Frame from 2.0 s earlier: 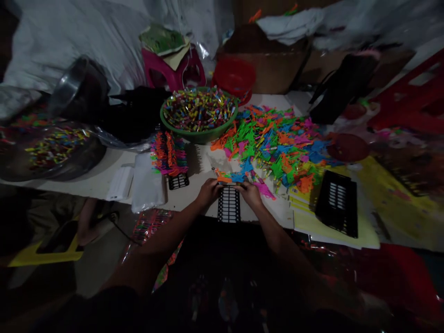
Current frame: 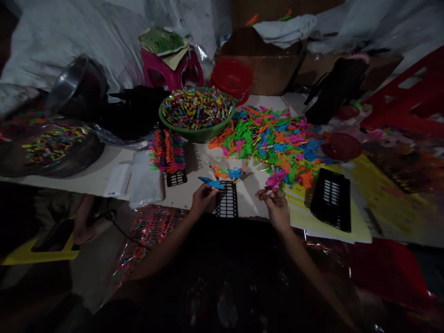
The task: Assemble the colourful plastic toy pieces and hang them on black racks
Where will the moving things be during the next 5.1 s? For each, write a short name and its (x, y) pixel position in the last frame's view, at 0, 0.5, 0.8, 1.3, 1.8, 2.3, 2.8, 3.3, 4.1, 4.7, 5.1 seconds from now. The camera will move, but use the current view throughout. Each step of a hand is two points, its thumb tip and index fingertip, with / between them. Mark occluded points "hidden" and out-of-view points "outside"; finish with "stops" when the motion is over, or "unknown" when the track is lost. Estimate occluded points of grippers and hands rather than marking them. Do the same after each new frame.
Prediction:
blue plastic toy piece: (213, 184) (218, 181) (216, 178) (219, 178) (220, 177) (221, 177) (219, 176) (220, 177) (220, 177) hidden hidden
pink plastic toy piece: (275, 179) (244, 182) (240, 182) (239, 178) (235, 176) (236, 177) (233, 177) (233, 177) (233, 177) hidden hidden
green plastic toy piece: hidden hidden hidden hidden hidden hidden hidden (246, 151) (229, 195) (219, 181) (216, 180)
green plastic toy piece: hidden hidden hidden hidden hidden hidden hidden hidden (256, 182) (242, 184) (242, 181)
left hand: (217, 191)/(214, 191) (218, 185)/(216, 186) (217, 184)/(215, 184) (218, 185)/(216, 185) (219, 185)/(217, 185) (219, 184)/(217, 187) (219, 184)/(217, 187) (218, 186)/(217, 185) (228, 201)/(227, 200) (219, 187)/(215, 187) (218, 185)/(216, 185)
right hand: (262, 195)/(260, 191) (239, 185)/(238, 183) (236, 185)/(236, 185) (236, 185)/(236, 184) (233, 185)/(234, 182) (233, 183)/(234, 182) (232, 185)/(232, 183) (246, 159)/(248, 162) (269, 186)/(267, 184) (235, 186)/(235, 186) (236, 185)/(236, 185)

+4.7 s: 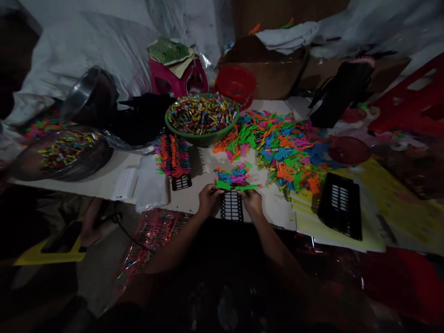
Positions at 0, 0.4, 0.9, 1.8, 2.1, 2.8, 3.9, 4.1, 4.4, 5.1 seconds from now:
black slotted rack: (232, 202) (232, 202) (232, 202) (232, 201) (230, 201) (232, 199) (239, 195) (239, 195) (239, 195) (240, 202)
green plastic toy piece: (246, 188) (247, 186) (244, 184) (244, 185) (241, 183) (239, 182) (239, 182) (239, 182) hidden hidden
green plastic toy piece: hidden hidden hidden hidden hidden hidden (285, 164) (306, 133) (227, 181) (235, 187)
green plastic toy piece: hidden hidden hidden hidden hidden hidden (322, 193) (318, 196) (256, 195) (251, 184)
right hand: (239, 190)/(239, 190) (240, 189)/(240, 189) (239, 189)/(240, 186) (239, 190)/(240, 190) (238, 190)/(239, 190) (246, 186)/(247, 189) (295, 186)/(295, 186) (287, 187)/(288, 185) (245, 196)/(244, 192) (249, 189)/(250, 191)

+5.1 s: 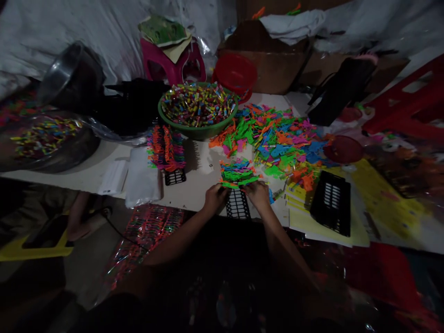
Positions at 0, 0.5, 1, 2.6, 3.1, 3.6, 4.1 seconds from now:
orange plastic toy piece: hidden hidden hidden (248, 191) (249, 204) (216, 187) (221, 189)
blue plastic toy piece: (271, 196) (271, 196) (271, 196) (285, 216) (309, 198) (254, 189) (247, 190)
left hand: (227, 190)/(227, 189) (224, 189)/(225, 188) (225, 187)/(223, 189) (272, 194)/(271, 193) (244, 217)/(242, 209) (216, 207)/(215, 204) (218, 194)/(218, 191)
right hand: (245, 185)/(246, 187) (240, 186)/(241, 186) (241, 186)/(241, 187) (276, 228)/(276, 215) (279, 195)/(278, 192) (243, 192)/(243, 192) (238, 193)/(239, 196)

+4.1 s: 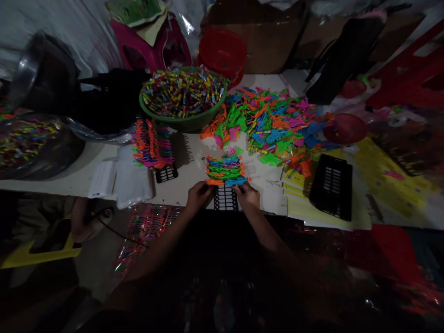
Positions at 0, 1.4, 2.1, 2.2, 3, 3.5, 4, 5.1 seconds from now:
red plastic basin: (223, 53) (223, 53) (223, 53) (223, 53) (223, 53) (223, 53) (223, 53) (226, 43)
left hand: (212, 187)/(212, 184) (215, 188)/(214, 187) (215, 187)/(214, 187) (216, 188)/(214, 186) (218, 177)/(216, 174) (216, 186)/(212, 185) (218, 182)/(220, 179) unknown
right hand: (233, 185)/(235, 187) (231, 184)/(233, 187) (232, 186)/(233, 187) (236, 187)/(236, 187) (232, 181)/(230, 180) (237, 186)/(239, 183) (232, 180)/(231, 180) (238, 79)/(236, 78)

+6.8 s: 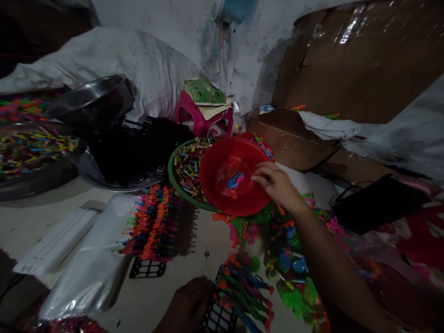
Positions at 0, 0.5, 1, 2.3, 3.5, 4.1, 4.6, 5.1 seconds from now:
black slotted rack: (220, 314) (221, 313) (221, 308) outside outside outside outside outside
red plastic basin: (237, 176) (257, 152) (271, 147) stops
left hand: (205, 296)/(216, 290) (208, 297)/(217, 289) (207, 294)/(214, 289) (224, 303)/(225, 290) (225, 306)/(230, 293) (223, 300)/(228, 289) (221, 293)/(217, 277) unknown
right hand: (253, 178)/(250, 180) (271, 168)/(274, 170) (273, 152)/(274, 156) (228, 302)/(223, 297) (235, 301)/(220, 297) (237, 309)/(227, 297) (234, 306)/(237, 299) (277, 284)/(276, 267)

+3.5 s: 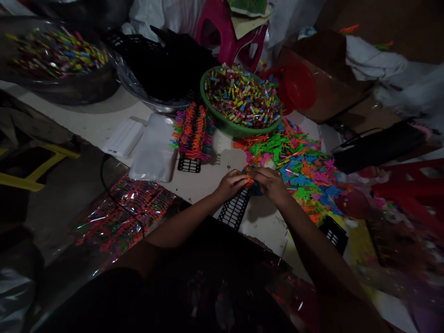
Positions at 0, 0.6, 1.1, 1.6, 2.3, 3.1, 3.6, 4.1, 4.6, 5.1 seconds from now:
green plastic toy piece: hidden hidden hidden (287, 180) (277, 213) (226, 183) (236, 180) stops
orange plastic toy piece: hidden hidden hidden hidden (309, 213) (255, 193) (255, 192) (251, 186) stops
left hand: (248, 182)/(251, 179) (247, 179)/(249, 177) (240, 186)/(237, 178) unknown
right hand: (256, 177)/(246, 177) (260, 176)/(253, 174) (247, 195)/(248, 193) (277, 188)/(278, 180) (302, 214)/(308, 220) (252, 196)/(250, 194) (252, 194)/(249, 194) (250, 191)/(248, 188) (246, 190)/(246, 186) (246, 192)/(245, 189)

